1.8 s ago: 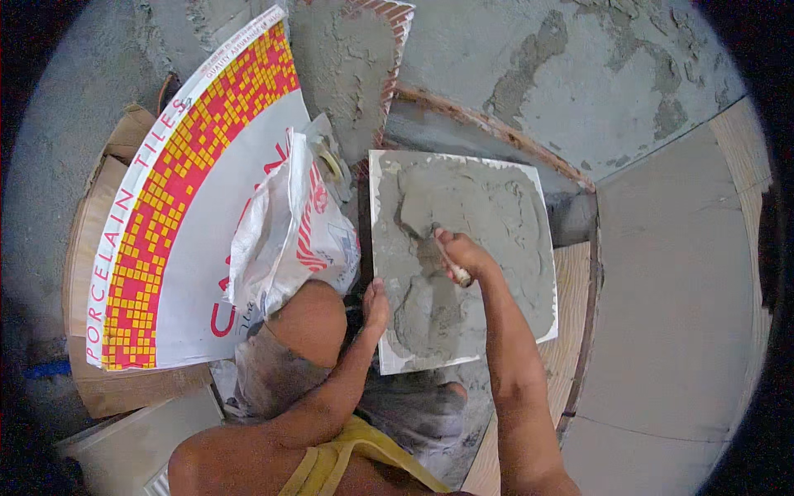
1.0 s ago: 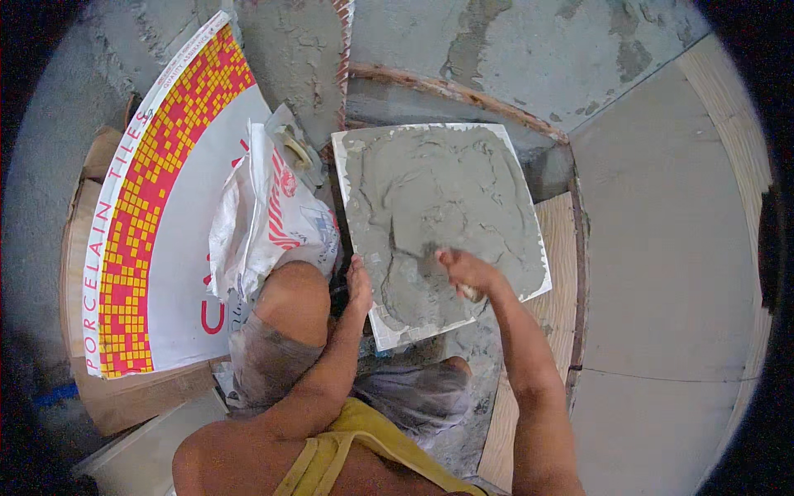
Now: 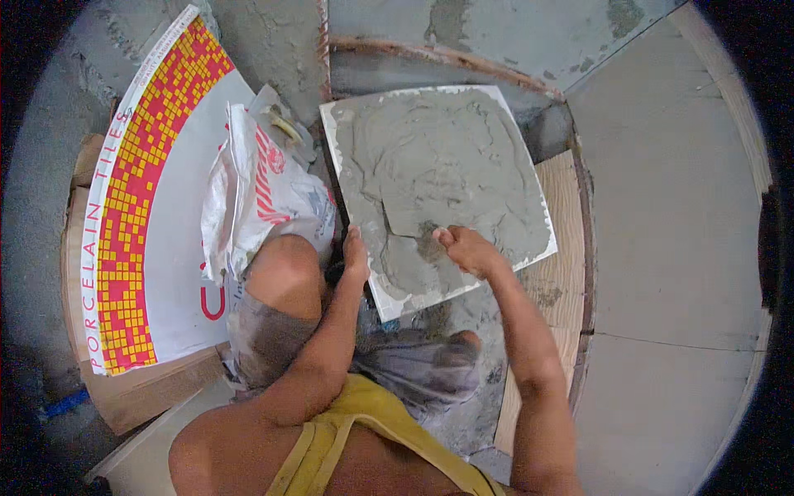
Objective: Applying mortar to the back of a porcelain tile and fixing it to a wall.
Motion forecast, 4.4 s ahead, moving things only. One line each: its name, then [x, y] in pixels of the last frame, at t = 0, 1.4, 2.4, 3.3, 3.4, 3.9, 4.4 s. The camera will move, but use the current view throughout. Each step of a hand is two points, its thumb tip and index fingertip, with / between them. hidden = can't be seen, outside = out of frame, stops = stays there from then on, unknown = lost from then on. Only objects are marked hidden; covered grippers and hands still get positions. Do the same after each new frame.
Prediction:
pointed trowel with wooden handle: [416, 223] [432, 213] [501, 278] [474, 273] [509, 250] [441, 293] [512, 336]
right hand: [443, 235]/[453, 249] [460, 227]/[471, 224] [518, 303]/[511, 320] [482, 306]/[480, 312] [508, 278]/[498, 286] [461, 317]/[469, 316] [514, 371]/[512, 374]

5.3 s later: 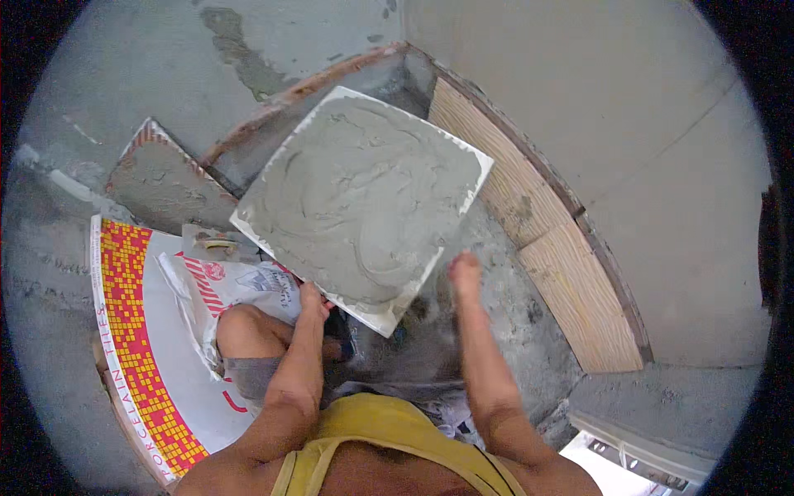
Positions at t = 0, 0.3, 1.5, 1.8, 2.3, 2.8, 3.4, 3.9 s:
large square porcelain tile: [362, 207] [356, 213] [367, 219] [348, 235] [326, 297] [288, 203] [328, 94] [333, 56]
left hand: [317, 277]/[327, 275] [315, 286]/[322, 285] [263, 191]/[266, 196] [236, 216]/[241, 221] [192, 304]/[198, 304] [162, 271]/[171, 270] [173, 216]/[182, 222] [183, 169]/[191, 173]
right hand: [468, 256]/[462, 258] [429, 265]/[420, 261] [467, 279]/[462, 277] [489, 290]/[479, 288] [566, 319]/[551, 321] [556, 131]/[531, 145] [490, 34]/[489, 43] [455, 7]/[452, 17]

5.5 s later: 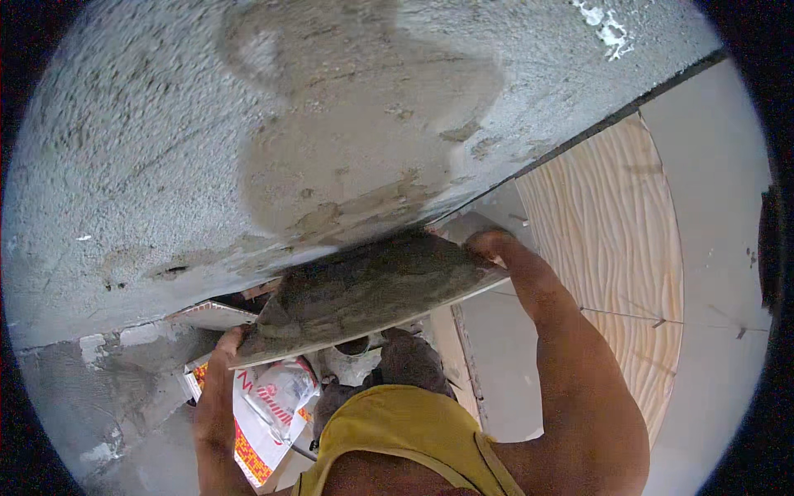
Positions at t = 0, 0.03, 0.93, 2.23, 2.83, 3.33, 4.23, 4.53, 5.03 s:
large square porcelain tile: [366, 294] [366, 295] [345, 257] [350, 217] [349, 216] [348, 217] [348, 222] [366, 224] [350, 230]
left hand: [252, 330]/[255, 326] [253, 330]/[256, 326] [242, 287]/[243, 287] [227, 249]/[233, 254] [230, 245]/[236, 249] [229, 247]/[234, 251] [232, 247]/[239, 246] [242, 246]/[249, 246] [222, 279]/[232, 279]
right hand: [477, 260]/[474, 255] [477, 258]/[472, 253] [494, 218]/[496, 205] [413, 435]/[409, 434] [416, 436]/[411, 436] [418, 434]/[415, 433] [434, 430]/[433, 428] [448, 407]/[450, 404] [425, 262]/[436, 253]

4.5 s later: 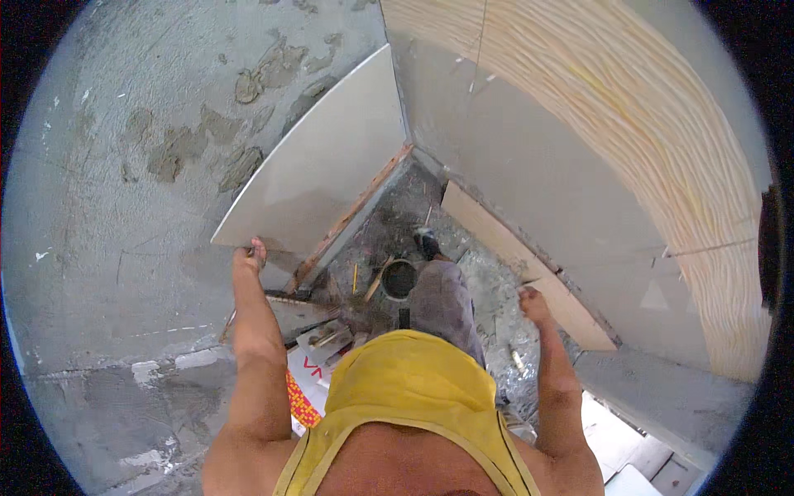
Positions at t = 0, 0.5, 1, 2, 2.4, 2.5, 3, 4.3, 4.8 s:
large square porcelain tile: [329, 167] [321, 182] [321, 166] [291, 171] [289, 170] [291, 167] [289, 169] [290, 182] [291, 196]
left hand: [243, 242]/[249, 239] [236, 273]/[244, 268] [240, 273]/[250, 272] [260, 258]/[261, 259] [266, 258]/[264, 257] [264, 261]/[260, 260] [253, 290]/[245, 287] [251, 151]/[231, 156] [281, 132]/[259, 132]
right hand: [517, 290]/[519, 289] [394, 165]/[402, 157] [387, 141]/[397, 132] [388, 129]/[399, 118] [389, 125]/[399, 116] [390, 125]/[398, 116] [390, 140]/[393, 132] [338, 221]/[330, 225] [336, 232]/[324, 237]

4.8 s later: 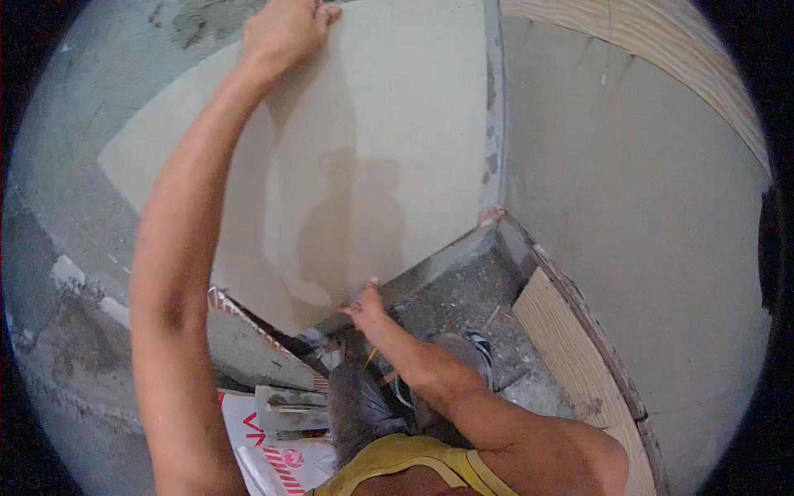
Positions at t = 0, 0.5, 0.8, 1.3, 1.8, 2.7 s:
large square porcelain tile: [323, 167] [303, 174] [320, 156] [332, 146] [302, 157] [283, 149]
left hand: [330, 7]/[305, 10] [388, 0]/outside [406, 0]/outside outside unknown
right hand: [374, 276]/[357, 279] [326, 297]/[308, 307] [322, 294]/[311, 301] [320, 285]/[307, 297] [319, 282]/[301, 295] [364, 269]/[369, 279]

